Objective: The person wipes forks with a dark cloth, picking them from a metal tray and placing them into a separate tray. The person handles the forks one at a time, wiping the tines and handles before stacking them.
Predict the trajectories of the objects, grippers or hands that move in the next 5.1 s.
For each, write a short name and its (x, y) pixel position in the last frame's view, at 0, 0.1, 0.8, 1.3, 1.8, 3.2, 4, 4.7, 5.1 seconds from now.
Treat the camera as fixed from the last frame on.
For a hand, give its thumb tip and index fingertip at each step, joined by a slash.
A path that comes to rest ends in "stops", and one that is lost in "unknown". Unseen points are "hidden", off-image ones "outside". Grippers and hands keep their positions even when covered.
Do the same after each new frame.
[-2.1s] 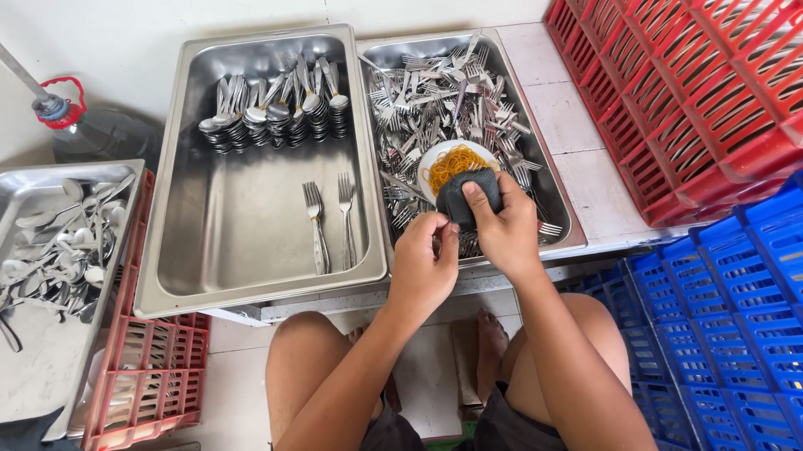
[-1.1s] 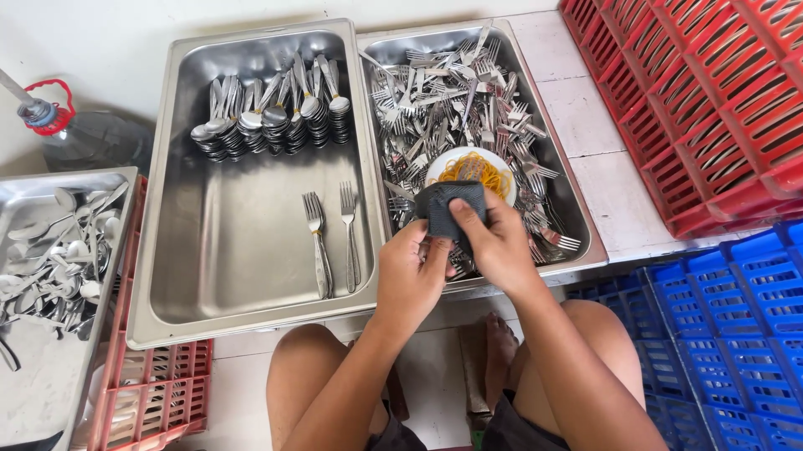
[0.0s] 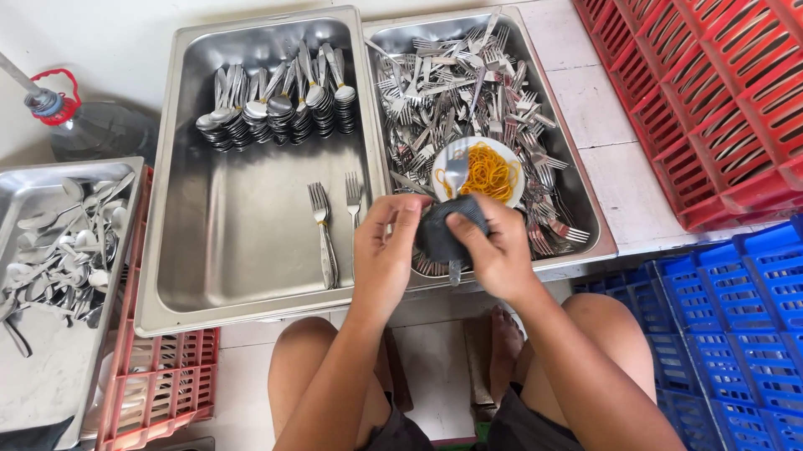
dark grey cloth: (448, 229) (448, 236) (407, 256) (423, 202) (411, 197) (461, 227) (511, 183) (532, 176) (554, 171)
steel fork: (454, 213) (440, 213) (330, 195) (338, 210) (348, 224) (357, 224) stops
left hand: (413, 202)/(426, 200) (434, 207)/(441, 204) (318, 183)/(336, 186) (335, 201)/(345, 206) (340, 228)/(342, 223) (439, 196)/(446, 192) (465, 240)/(476, 235) (457, 246)/(464, 241) (457, 209)/(460, 199)
right hand: (455, 211)/(454, 231) (436, 217)/(438, 240) (410, 244)/(419, 256) (436, 184)/(429, 200) (424, 178)/(417, 189) (467, 231)/(462, 218) (520, 185)/(520, 177) (540, 175)/(540, 169) (572, 169)/(563, 165)

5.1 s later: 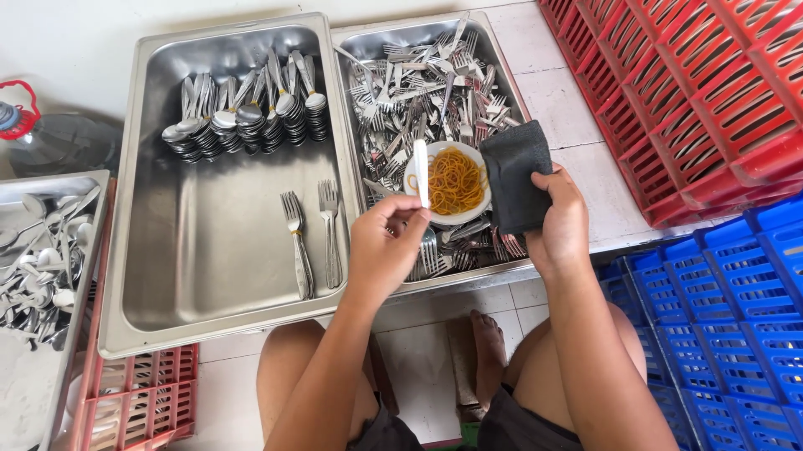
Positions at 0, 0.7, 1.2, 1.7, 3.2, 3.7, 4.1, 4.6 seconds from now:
dark grey cloth: (517, 175) (438, 240) (428, 251) (432, 250) (439, 253) (452, 238) (486, 204) (474, 198)
steel fork: (424, 204) (421, 197) (424, 198) (419, 193) (430, 183) (432, 207) (433, 210) (455, 225)
left hand: (426, 215)/(428, 206) (425, 204)/(422, 197) (427, 202)/(423, 195) (421, 196)/(415, 189) (444, 204)/(446, 192) (401, 203)/(407, 168) (421, 223)/(434, 217) (452, 230)/(468, 230)
right hand: (534, 173)/(525, 169) (430, 237)/(421, 209) (421, 212)/(415, 231) (433, 223)/(435, 240) (443, 224)/(432, 238) (451, 230)/(457, 236) (505, 191)/(495, 198) (477, 195)/(485, 185)

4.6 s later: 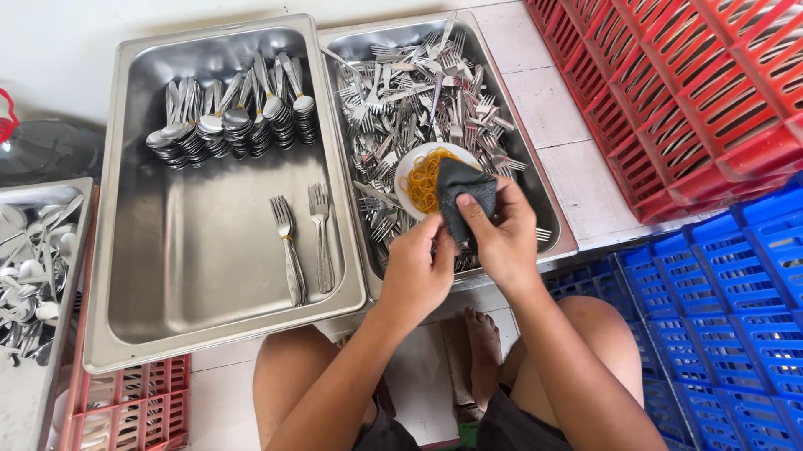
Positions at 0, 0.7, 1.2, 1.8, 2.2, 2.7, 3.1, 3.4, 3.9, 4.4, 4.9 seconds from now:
dark grey cloth: (464, 198) (462, 201) (467, 202) (441, 210) (472, 197) (453, 212) (451, 214) (443, 235) (416, 259) (405, 256) (394, 226)
steel fork: (445, 225) (450, 225) (451, 225) (436, 225) (459, 225) (460, 205) (454, 208) (446, 217) (398, 206) (374, 191) (349, 192)
left hand: (443, 231)/(459, 230) (447, 224)/(458, 230) (448, 226)/(461, 228) (434, 218)/(446, 215) (455, 231)/(462, 236) (415, 218)/(419, 197) (431, 213)/(427, 205) (423, 200)/(427, 194) (396, 189)/(401, 192) (385, 188)/(389, 186) (355, 185)/(358, 182)
right hand: (467, 195)/(474, 185) (465, 188)/(468, 198) (469, 187)/(474, 196) (450, 212)/(437, 198) (495, 174)/(482, 186) (469, 190)/(462, 201) (466, 193)/(457, 206) (453, 203)/(446, 222) (412, 230)/(415, 250) (404, 234)/(410, 248) (402, 200)/(389, 200)

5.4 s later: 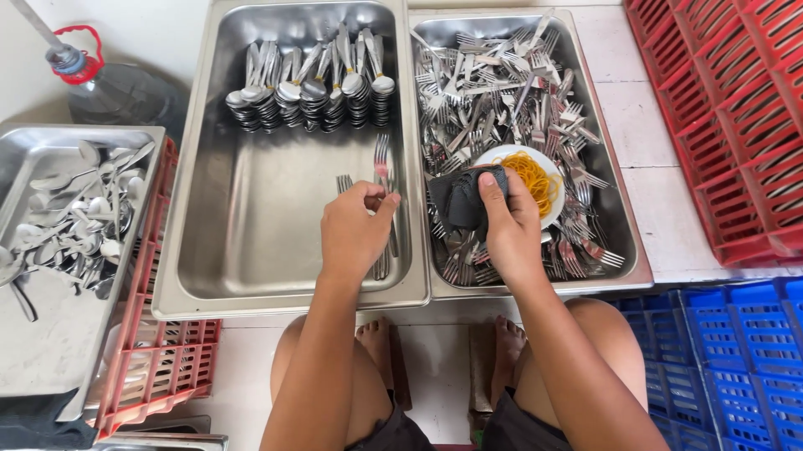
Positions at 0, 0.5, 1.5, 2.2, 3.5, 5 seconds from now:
dark grey cloth: (464, 198) (453, 199) (530, 211) (563, 224) (493, 270) (527, 210)
steel fork: (384, 194) (381, 220) (405, 232) stops
steel fork: hidden hidden hidden hidden (481, 225) (523, 231)
left hand: (391, 196)/(384, 196) (388, 229)/(379, 232) (509, 235)/(507, 206) (488, 265)/(478, 255) (464, 188)/(457, 189) (513, 243)/(521, 257)
right hand: (493, 177)/(475, 174) (481, 175)/(464, 181) (558, 199)/(546, 188) (590, 213)/(577, 199) (500, 240)/(493, 249) (548, 202)/(540, 214)

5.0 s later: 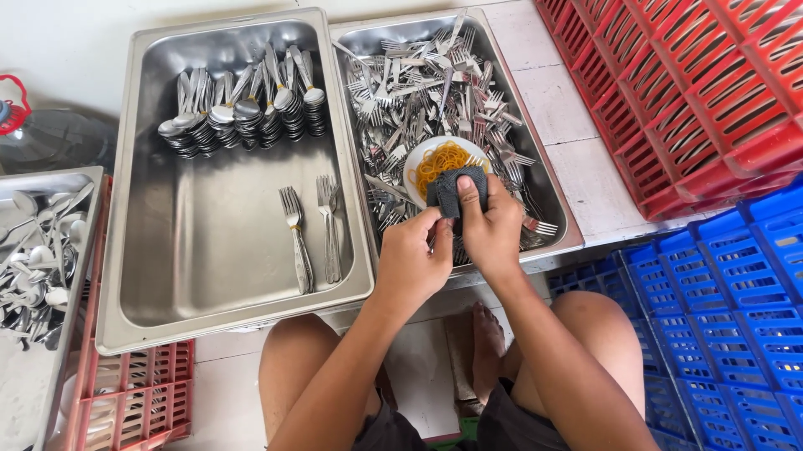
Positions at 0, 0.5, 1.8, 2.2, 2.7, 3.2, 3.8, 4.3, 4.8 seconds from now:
dark grey cloth: (454, 192) (460, 192) (436, 182) (462, 165) (443, 195) (443, 198) (441, 200) (452, 182) (432, 202)
steel fork: (450, 210) (450, 224) (440, 207) (435, 207) (434, 200) (435, 200) (436, 195) (437, 215) (433, 170)
left hand: (440, 222)/(449, 234) (448, 226)/(459, 237) (433, 218)/(445, 228) (430, 213)/(443, 222) (427, 211)/(435, 211) (422, 216)/(432, 215) (420, 216)/(430, 218) (430, 225)/(439, 230) (411, 216)/(419, 231)
right hand: (470, 181)/(466, 194) (479, 178)/(473, 190) (438, 178)/(443, 170) (502, 143)/(469, 144) (453, 174)/(442, 174) (446, 191)/(444, 178) (438, 186)/(438, 181) (465, 157)/(453, 167) (436, 178)/(435, 191)

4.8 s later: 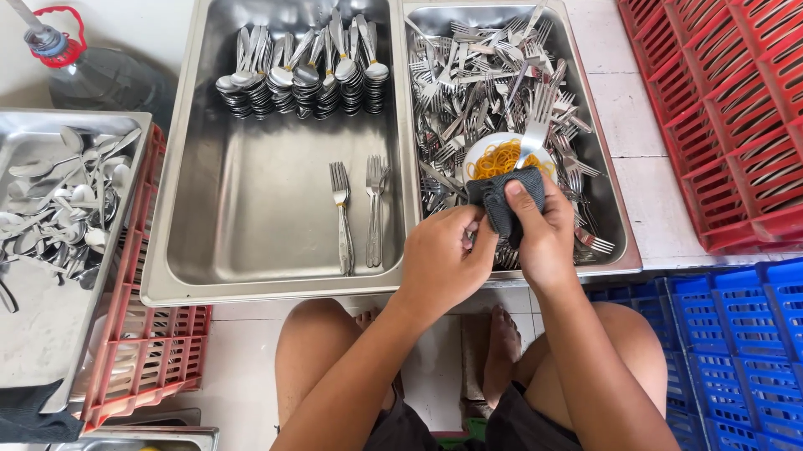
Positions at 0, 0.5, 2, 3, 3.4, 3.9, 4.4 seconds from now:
dark grey cloth: (504, 203) (502, 223) (482, 253) (438, 190) (433, 186) (435, 194) (503, 188)
steel fork: (516, 169) (501, 180) (469, 193) (373, 191) (369, 208) (376, 187) (381, 219)
left hand: (488, 215)/(491, 232) (474, 195)/(489, 179) (472, 186)/(470, 192) (373, 184)/(375, 190) (374, 214)/(372, 215) (392, 179)/(366, 159) (477, 207)/(470, 171)
right hand: (514, 178)/(510, 192) (512, 209)/(492, 198) (463, 233)/(462, 244) (434, 183)/(438, 168) (431, 178)/(438, 167) (440, 188)/(438, 167) (519, 180)/(512, 156)

